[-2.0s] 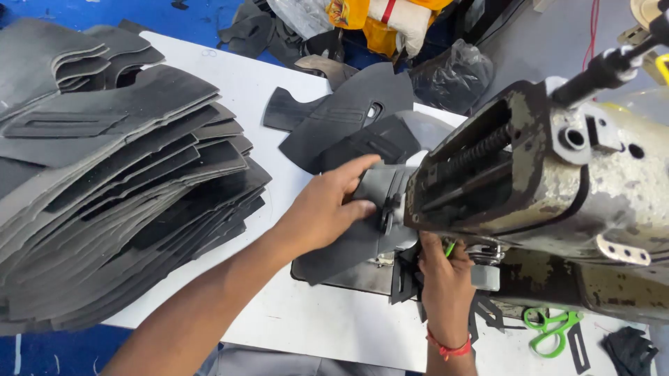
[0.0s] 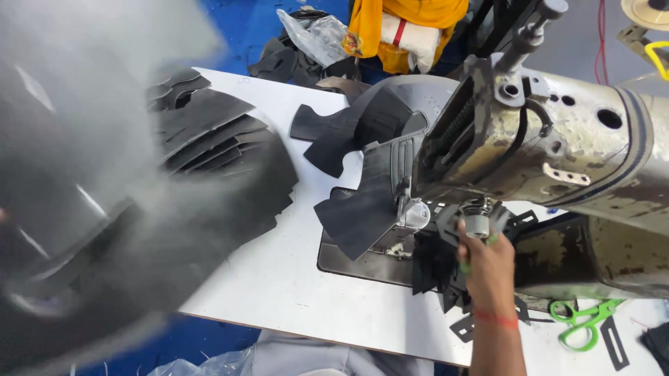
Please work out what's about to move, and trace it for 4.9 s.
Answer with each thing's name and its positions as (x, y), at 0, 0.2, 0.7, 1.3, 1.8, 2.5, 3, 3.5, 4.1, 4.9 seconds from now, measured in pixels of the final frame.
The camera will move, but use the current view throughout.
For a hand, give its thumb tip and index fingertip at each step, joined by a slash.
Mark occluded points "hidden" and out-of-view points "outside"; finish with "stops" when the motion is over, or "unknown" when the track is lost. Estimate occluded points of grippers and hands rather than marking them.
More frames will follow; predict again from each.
black shoe upper panel: (73, 209) (299, 317) (404, 321) (401, 326) (394, 318) (394, 319) (377, 295) (363, 262) (364, 251) (358, 236)
small black slotted patch: hidden (501, 285) (415, 323) (403, 321) (395, 316) (392, 319) (380, 292) (372, 257) (378, 230) (380, 207)
green-handled thread snips: (467, 261) (513, 310) (466, 365) (448, 358) (454, 353) (438, 347) (426, 324) (423, 283) (428, 262) (429, 235)
left hand: (110, 323)/(93, 288) (226, 332)/(223, 303) (391, 318)/(401, 288) (396, 326)/(399, 310) (387, 317)/(387, 301) (384, 322)/(379, 282) (384, 268)/(379, 257) (381, 229)/(375, 228) (387, 232)/(375, 193) (380, 214)/(387, 177)
right hand: (466, 226)/(468, 226) (483, 295)/(483, 295) (432, 349)/(442, 332) (411, 344)/(422, 329) (425, 345)/(422, 322) (403, 350)/(408, 320) (389, 326)/(398, 296) (386, 283)/(395, 257) (392, 259)/(404, 244) (398, 228)/(412, 221)

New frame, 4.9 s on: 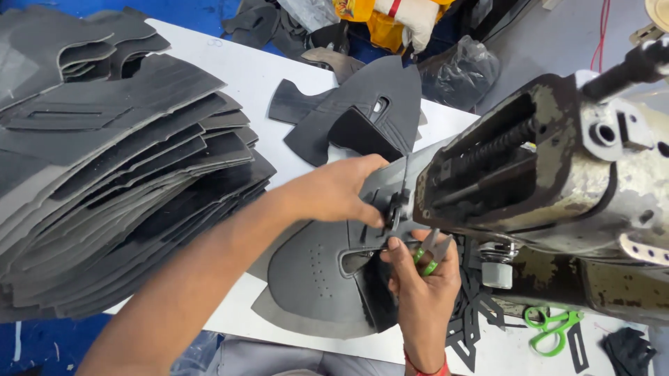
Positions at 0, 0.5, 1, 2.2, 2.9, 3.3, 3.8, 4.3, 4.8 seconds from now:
black shoe upper panel: (361, 133) (361, 133) (305, 168) (300, 210) (309, 226) (308, 226) (304, 170) (338, 143) (338, 143)
black shoe upper panel: (350, 245) (373, 223) (381, 222) (377, 233) (379, 236) (383, 235) (382, 236) (381, 225) (379, 245)
small black slotted patch: (378, 214) (363, 199) (372, 200) (370, 219) (368, 220) (370, 221) (374, 220) (363, 210) (369, 239)
green-handled thread snips: (431, 253) (406, 317) (390, 360) hidden hidden hidden hidden (395, 298) (454, 265)
left hand: (378, 224)/(388, 179) (362, 218)/(341, 193) (317, 182)/(309, 157) (311, 218)/(297, 191) (304, 224)/(298, 178) (301, 229)/(301, 175) (299, 188)/(308, 161) (369, 283)/(352, 272) (394, 251)/(394, 212)

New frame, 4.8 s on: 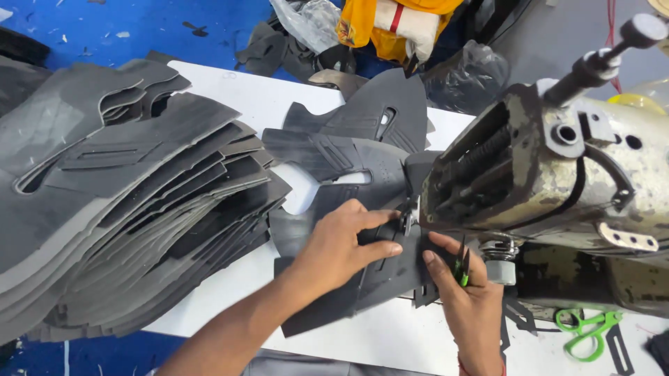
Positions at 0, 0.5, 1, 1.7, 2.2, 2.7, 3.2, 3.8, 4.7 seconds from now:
black shoe upper panel: (387, 251) (386, 252) (382, 243) (383, 217) (374, 251) (384, 264) (384, 255) (376, 228) (407, 227)
small black slotted patch: (376, 245) (378, 247) (382, 235) (395, 209) (390, 249) (405, 253) (404, 244) (405, 209) (424, 250)
green-handled thread snips: (462, 265) (454, 274) (447, 284) (446, 257) (446, 307) (468, 274) (460, 273) (460, 245) (482, 296)
left hand: (398, 255)/(397, 217) (395, 255)/(384, 213) (390, 258)/(376, 203) (382, 216)/(382, 178) (396, 324)/(378, 343) (386, 259)/(379, 220) (383, 243)/(376, 207) (387, 203)/(385, 171) (399, 270)/(385, 239)
right hand: (429, 257)/(434, 240) (422, 264)/(429, 241) (417, 270)/(425, 246) (420, 244)/(426, 229) (426, 292)/(451, 253) (438, 269)/(444, 241) (429, 264)/(439, 239) (435, 229)/(431, 231) (455, 279)/(474, 274)

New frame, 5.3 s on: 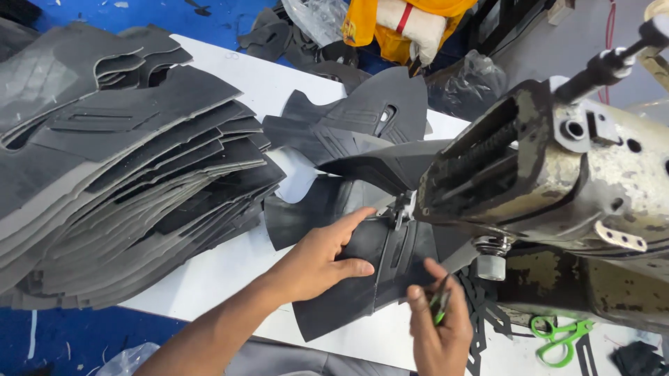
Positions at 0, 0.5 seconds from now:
black shoe upper panel: (387, 235) (386, 219)
small black slotted patch: (397, 251) (400, 226)
green-handled thread snips: (440, 301) (453, 264)
left hand: (372, 273)/(370, 210) (379, 245)/(379, 187)
right hand: (409, 292)/(424, 268) (426, 250)/(438, 231)

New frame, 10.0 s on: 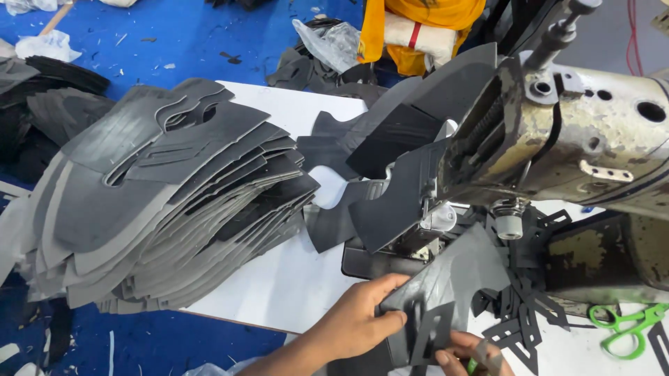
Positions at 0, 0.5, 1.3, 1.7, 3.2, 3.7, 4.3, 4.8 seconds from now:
black shoe upper panel: (429, 319) (417, 316) (410, 303) (411, 302) (413, 305) (397, 282) (386, 257) (384, 242)
small black slotted patch: (433, 332) (422, 319) (409, 305) (409, 303) (410, 308) (398, 281) (396, 247) (397, 212)
green-handled thread snips: (481, 359) (469, 352) (467, 330) (466, 331) (458, 334) (449, 309) (451, 273) (448, 246)
left hand: (403, 317)/(419, 287) (415, 325)/(419, 305) (404, 303)/(401, 288) (402, 298)/(400, 282) (405, 306)/(408, 270) (402, 250)/(387, 252) (401, 215)/(385, 217) (402, 214)/(390, 181)
right hand: (441, 351)/(447, 336) (434, 337)/(447, 327) (436, 328)/(430, 311) (431, 329)/(430, 312) (424, 330)/(425, 305) (414, 310)/(417, 285) (414, 271)/(416, 252) (414, 246)/(415, 236)

